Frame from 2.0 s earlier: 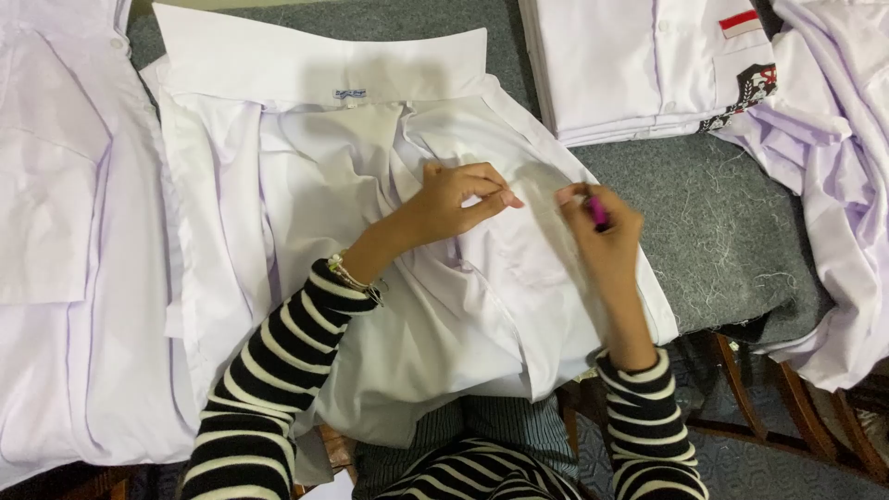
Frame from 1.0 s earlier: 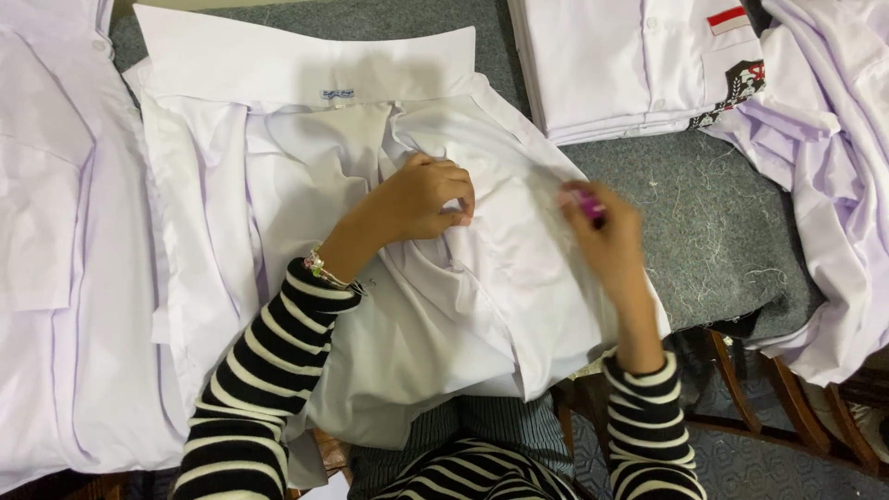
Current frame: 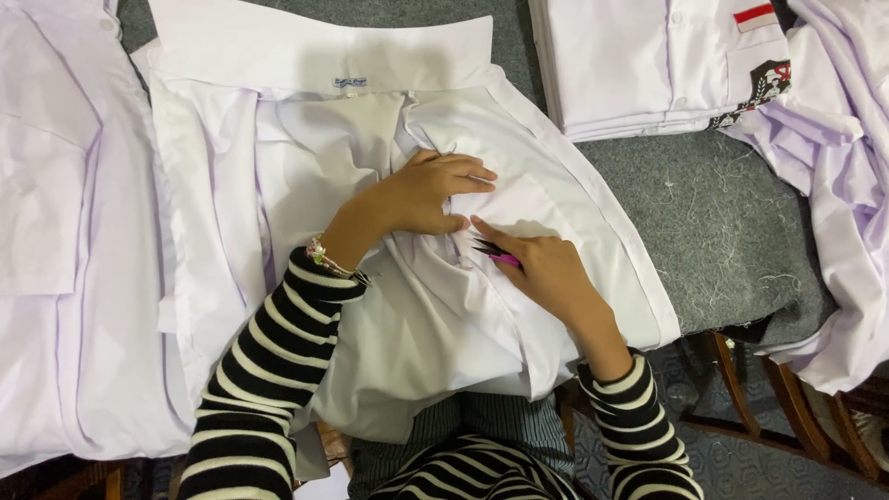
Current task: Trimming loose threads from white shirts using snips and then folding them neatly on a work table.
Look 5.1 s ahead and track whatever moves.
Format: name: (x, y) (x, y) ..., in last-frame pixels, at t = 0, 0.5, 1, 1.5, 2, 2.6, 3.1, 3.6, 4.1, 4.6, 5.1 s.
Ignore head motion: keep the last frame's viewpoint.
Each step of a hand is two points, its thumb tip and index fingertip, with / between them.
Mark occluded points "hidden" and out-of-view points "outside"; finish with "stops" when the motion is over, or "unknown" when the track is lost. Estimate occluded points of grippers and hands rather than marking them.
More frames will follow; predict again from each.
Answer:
pink and black thread snips: (501, 256) (514, 257) (498, 235) (500, 221) (524, 218) (530, 214) (525, 216) (529, 218) (537, 214) (536, 225) (544, 215)
left hand: (465, 226)/(490, 193) (464, 228)/(488, 202) (457, 211)/(480, 198) (470, 220)/(476, 211) (500, 219)/(493, 204) (504, 206)/(493, 198) (506, 208)/(492, 199) (506, 209)/(496, 199) (508, 210)/(498, 199) (505, 216)/(494, 207) (496, 219)/(495, 208)
right hand: (497, 258)/(478, 233) (500, 259)/(488, 245) (485, 236)/(483, 220) (487, 226)/(494, 215) (505, 209)/(510, 208) (530, 210)/(524, 214) (516, 216)/(523, 215) (517, 214)/(525, 219) (526, 207)/(532, 212) (504, 215)/(511, 212) (519, 203)/(519, 207)

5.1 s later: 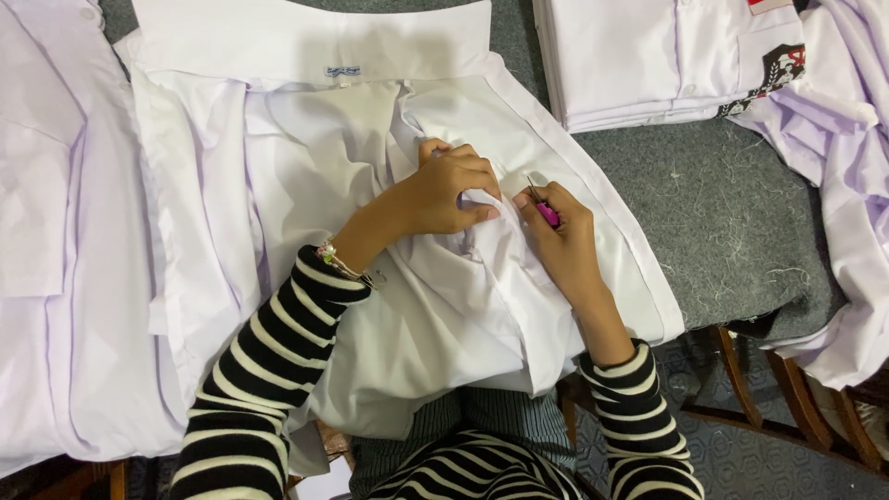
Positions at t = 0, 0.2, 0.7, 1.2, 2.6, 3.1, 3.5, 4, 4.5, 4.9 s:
right hand: (519, 197)/(520, 201) (506, 210)/(514, 216) (519, 198)/(515, 206) (511, 203)/(511, 210) (536, 191)/(534, 184) (506, 207)/(510, 206) (513, 202)/(516, 206) (509, 204)/(511, 208) (517, 209)/(520, 208) (511, 212)/(513, 213)

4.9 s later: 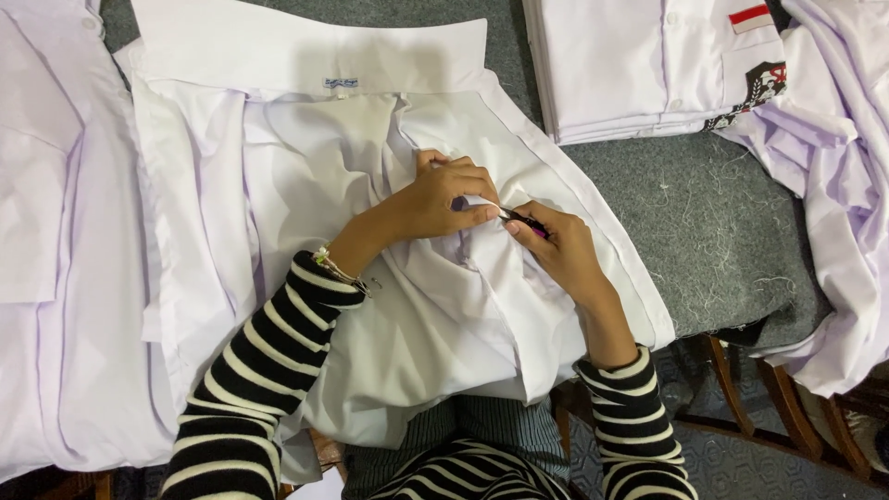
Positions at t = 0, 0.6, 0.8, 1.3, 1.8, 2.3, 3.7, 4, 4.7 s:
white collared shirt: (393, 251) (393, 251) (393, 251) (393, 251) (394, 254) (417, 252) (445, 186) (425, 226) (427, 240)
pink and black thread snips: (526, 222) (527, 223) (528, 224) (540, 213) (636, 196) hidden hidden hidden (720, 262)
left hand: (496, 212)/(494, 211) (497, 213)/(493, 212) (498, 214)/(492, 213) (498, 214)/(496, 211) (491, 214)/(490, 202) (416, 130)/(426, 98) unknown
right hand: (506, 222)/(508, 222) (505, 223)/(507, 228) (505, 223)/(508, 229) (522, 211)/(517, 212) (602, 181)/(599, 182) (665, 222)/(682, 207) (601, 137)/(625, 122) (612, 196)/(623, 184) (685, 271)/(678, 277)

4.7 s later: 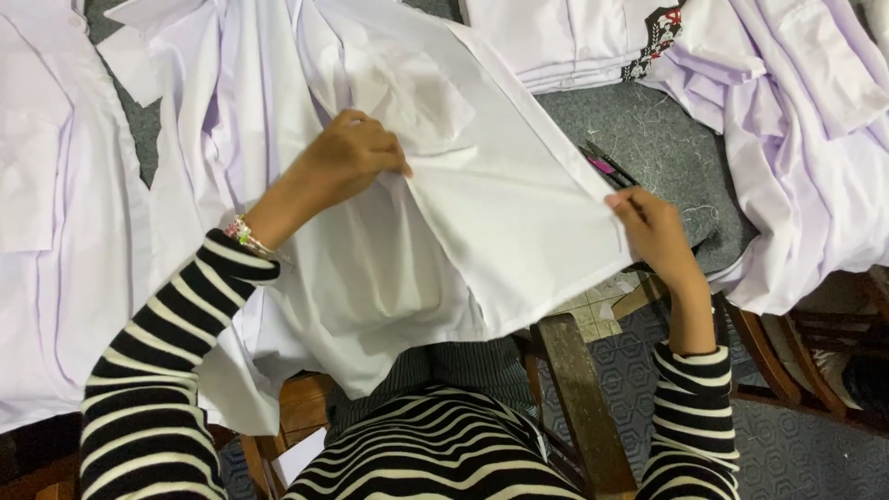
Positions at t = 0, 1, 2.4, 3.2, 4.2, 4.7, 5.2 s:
white collared shirt: (372, 187) (355, 177) (348, 170) (346, 170) (349, 172) (361, 172) (372, 157)
left hand: (388, 154)/(393, 171) (463, 358)/(447, 315) (423, 293)/(434, 302) (434, 334)/(434, 335) (267, 273)/(253, 278) (227, 235)/(217, 250) (237, 150)/(229, 164)
right hand: (608, 202)/(606, 210) (502, 317)/(477, 294) (458, 296)/(451, 269) (488, 318)/(465, 294) (448, 217)/(453, 209) (536, 134)/(540, 135) (558, 114)/(574, 118)

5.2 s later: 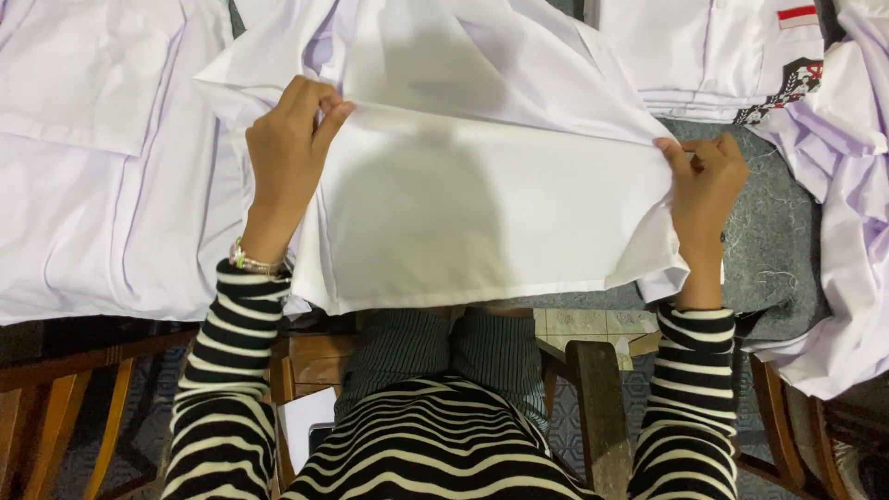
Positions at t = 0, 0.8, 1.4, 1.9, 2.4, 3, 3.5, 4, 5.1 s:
white collared shirt: (465, 139) (436, 140) (419, 153) (418, 157) (404, 193) (420, 170) (440, 170) (445, 159) (439, 182)
left hand: (346, 101)/(333, 113) (261, 229)/(256, 233) (157, 269)/(153, 253) (127, 282)/(132, 262) (59, 310)/(37, 314) (192, 279)/(168, 249) (263, 248)/(207, 229) (283, 259)/(242, 220) (425, 239)/(409, 244)
right hand: (660, 140)/(676, 149) (520, 301)/(497, 274) (560, 266)/(527, 264) (553, 293)/(523, 291) (453, 381)/(437, 389) (479, 339)/(461, 321) (650, 190)/(678, 170) (631, 224)/(665, 237) (651, 236)/(662, 239)

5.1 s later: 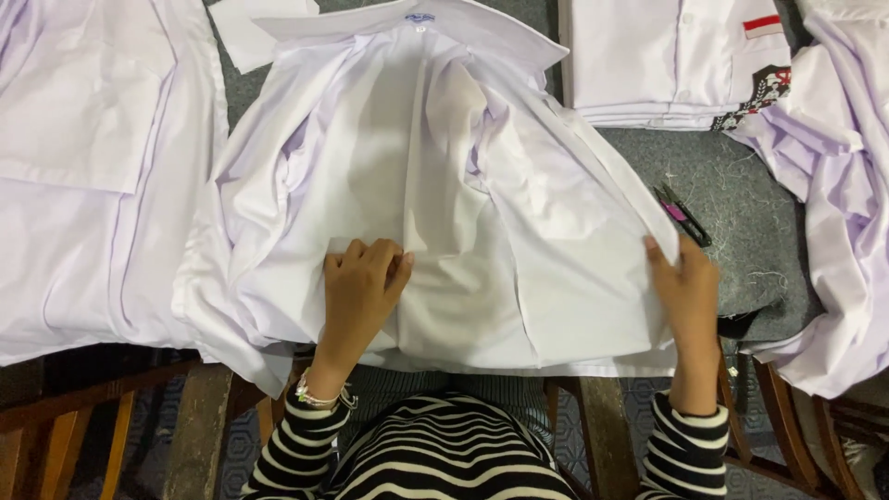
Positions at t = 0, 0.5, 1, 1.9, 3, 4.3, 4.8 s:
white collared shirt: (428, 201) (427, 201) (426, 199) (424, 199) (425, 202) (409, 228) (391, 232)
left hand: (417, 259)/(401, 264) (411, 254)/(397, 268) (411, 252)/(397, 267) (411, 253)/(397, 268) (410, 258)/(397, 277) (448, 292)/(432, 279) (427, 308)/(405, 311)
right hand: (639, 243)/(651, 245) (481, 294)/(480, 278) (471, 290)/(468, 287) (473, 283)/(467, 284) (654, 207)/(659, 201) (570, 240)/(578, 220) (567, 278)/(571, 256)

